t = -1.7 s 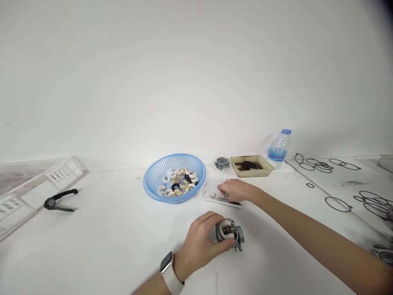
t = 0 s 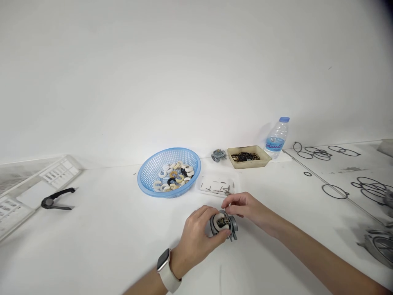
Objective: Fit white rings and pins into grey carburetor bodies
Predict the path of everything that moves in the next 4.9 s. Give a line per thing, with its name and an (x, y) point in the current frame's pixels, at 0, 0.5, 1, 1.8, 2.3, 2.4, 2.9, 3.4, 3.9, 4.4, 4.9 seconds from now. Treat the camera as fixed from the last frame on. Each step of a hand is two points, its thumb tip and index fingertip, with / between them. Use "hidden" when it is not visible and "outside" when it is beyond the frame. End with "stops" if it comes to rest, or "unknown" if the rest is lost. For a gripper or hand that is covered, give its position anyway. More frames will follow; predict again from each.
right hand: (226, 209)/(223, 210) (229, 222)/(220, 212) (230, 225)/(227, 218) (236, 227)/(222, 216) (235, 228)/(222, 216) (236, 230)/(222, 217) (236, 230)/(222, 217) (235, 233)/(220, 219) (234, 236)/(220, 217) (235, 228)/(221, 213) (237, 229)/(222, 215)

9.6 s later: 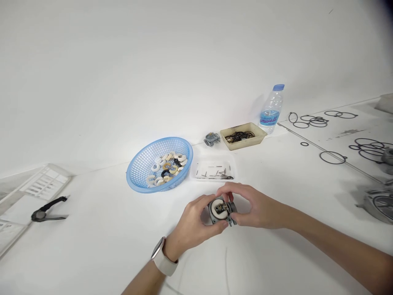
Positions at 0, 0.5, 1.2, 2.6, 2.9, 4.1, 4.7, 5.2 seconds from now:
right hand: (235, 217)/(218, 201) (235, 212)/(219, 198) (234, 213)/(217, 198) (239, 219)/(217, 199) (236, 213)/(217, 197) (235, 212)/(217, 199) (232, 209)/(217, 199) (233, 215)/(216, 194)

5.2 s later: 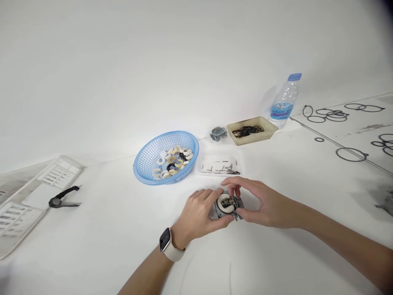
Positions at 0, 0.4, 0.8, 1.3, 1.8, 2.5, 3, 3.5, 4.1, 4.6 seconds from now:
grey carburetor body with white ring: (228, 205) (226, 204) (227, 205) (226, 205) (226, 205) (251, 190) hidden hidden (350, 161) (350, 161)
grey carburetor body: hidden hidden hidden hidden (52, 229) (52, 229) (81, 217) (99, 209) (224, 206) (243, 199)
left hand: (231, 218)/(225, 194) (229, 216)/(228, 193) (227, 217)/(228, 192) (228, 217)/(228, 193) (228, 217)/(230, 190) (85, 185)/(89, 182) unknown
right hand: (240, 209)/(223, 188) (239, 207)/(222, 187) (243, 212)/(223, 194) (241, 204)/(223, 189) (240, 206)/(222, 195) (262, 200)/(244, 187) unknown

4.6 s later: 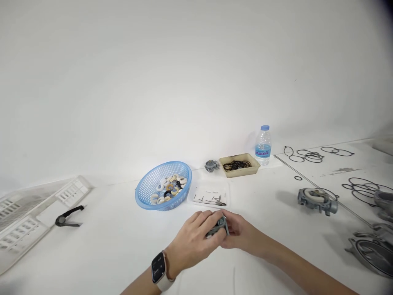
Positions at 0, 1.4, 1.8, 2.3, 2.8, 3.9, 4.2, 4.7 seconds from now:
grey carburetor body: (219, 227) (214, 235) (212, 233) (216, 235) (214, 235) (215, 240) (217, 239) (220, 236)
left hand: (213, 233)/(224, 230) (207, 251)/(209, 226) (208, 255)/(208, 224) (211, 251)/(209, 222) (208, 243)/(204, 222) (216, 264)/(212, 223) (223, 274)/(218, 235) (226, 274)/(215, 238)
right hand: (218, 242)/(209, 221) (221, 249)/(213, 230) (223, 244)/(213, 217) (224, 249)/(213, 223) (224, 237)/(214, 222) (204, 203)/(205, 200) (165, 185)/(165, 181) (157, 190)/(157, 186)

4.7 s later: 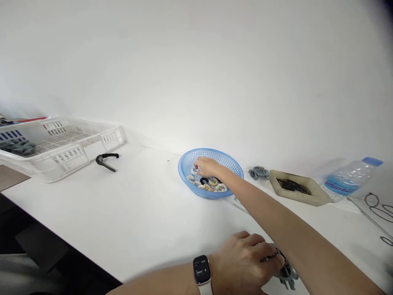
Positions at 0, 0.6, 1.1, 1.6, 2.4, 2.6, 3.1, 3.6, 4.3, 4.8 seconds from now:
white plastic ring: (196, 167) (207, 168) (288, 264) (277, 262) stops
small metal pin: hidden hidden hidden hidden hidden hidden (276, 221) (287, 251) (288, 256) hidden
left hand: outside/(279, 266) outside/(287, 263) (302, 287)/(293, 264) (280, 279)/(277, 254) (286, 281)/(280, 257) (285, 283)/(280, 255) (279, 275)/(286, 255) (280, 274)/(287, 256) stops
right hand: (196, 174)/(195, 170) (211, 176)/(212, 177) (298, 282)/(292, 285) (338, 253)/(332, 240) (260, 218)/(259, 213) (259, 218)/(256, 212) (280, 229)/(277, 226) (290, 252)/(284, 249) (294, 266)/(279, 249) (298, 275)/(287, 256)

